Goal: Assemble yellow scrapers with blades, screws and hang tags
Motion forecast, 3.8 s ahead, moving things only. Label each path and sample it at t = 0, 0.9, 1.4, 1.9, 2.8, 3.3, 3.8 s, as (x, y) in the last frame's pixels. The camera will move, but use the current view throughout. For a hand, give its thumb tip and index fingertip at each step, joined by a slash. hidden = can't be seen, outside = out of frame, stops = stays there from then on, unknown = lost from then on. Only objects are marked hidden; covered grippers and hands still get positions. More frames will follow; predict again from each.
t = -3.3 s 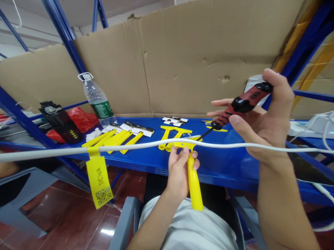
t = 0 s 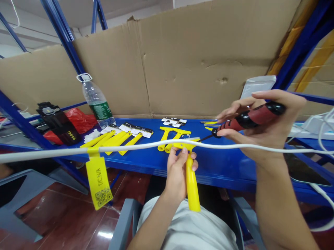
yellow scraper with blade: (190, 174) (191, 172) (192, 171) (192, 169) (192, 155) (204, 146) (199, 151)
left hand: (190, 146)/(184, 145) (189, 148)/(183, 149) (190, 147)/(184, 147) (190, 147)/(184, 147) (193, 136)/(186, 136) (204, 126)/(195, 128) (204, 130)/(194, 133)

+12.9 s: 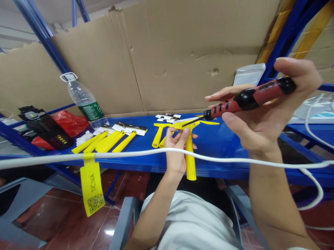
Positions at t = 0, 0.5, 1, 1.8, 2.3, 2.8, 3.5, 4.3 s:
red and black screwdriver: (242, 101) (240, 101) (239, 101) (237, 101) hidden hidden (213, 122) hidden
yellow scraper with blade: (190, 147) (190, 147) (190, 147) (190, 147) (190, 147) (190, 147) (188, 145) (187, 126)
left hand: (194, 127)/(181, 131) (192, 127)/(180, 131) (192, 127)/(180, 130) (192, 127)/(180, 130) (194, 127)/(181, 130) (194, 127)/(181, 130) (186, 128)/(179, 127) (184, 102)/(186, 106)
right hand: (217, 122)/(278, 70) (219, 121)/(272, 67) unknown

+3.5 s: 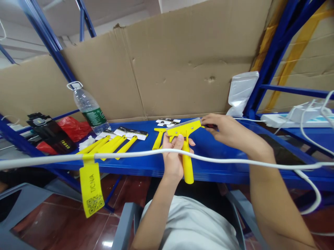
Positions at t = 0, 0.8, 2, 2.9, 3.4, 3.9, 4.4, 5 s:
red and black screwdriver: (211, 127) hidden (204, 140) stops
yellow scraper with blade: (186, 149) (185, 131) (203, 102) (212, 98) (217, 95) (263, 80) (235, 90) (223, 96)
black and white hang tag card: hidden hidden hidden (167, 118) (167, 106) (189, 106) (194, 108) (197, 111)
left hand: (184, 132)/(177, 132) (181, 109)/(183, 112) unknown

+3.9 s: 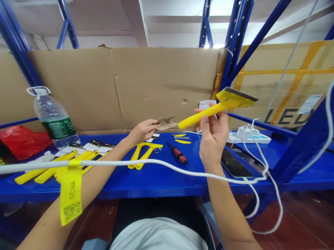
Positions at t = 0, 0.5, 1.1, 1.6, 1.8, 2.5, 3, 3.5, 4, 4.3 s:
yellow scraper with blade: (213, 110) (197, 115) (190, 119) (188, 119) (185, 122) (159, 147) (158, 144) (159, 143) (161, 134) hidden
black and white hang tag card: (166, 123) (170, 126) (171, 129) (170, 132) (168, 131) (171, 135) (169, 128) (171, 126) (175, 122) hidden
left hand: (156, 129)/(163, 126) (168, 135)/(168, 124) (172, 136)/(166, 118) (172, 131)/(171, 137) (170, 130)/(168, 137) (173, 143)/(174, 146) (171, 130)/(169, 140) (175, 135)/(173, 143) (172, 134)/(163, 114) unknown
right hand: (206, 116)/(209, 102) (189, 118)/(195, 112) (184, 120)/(190, 118) (203, 112)/(206, 113) (210, 111)/(211, 118) (180, 123)/(182, 129) (182, 121)/(176, 125) (180, 124)/(183, 124) (185, 120)/(189, 121) (187, 119)/(180, 120)

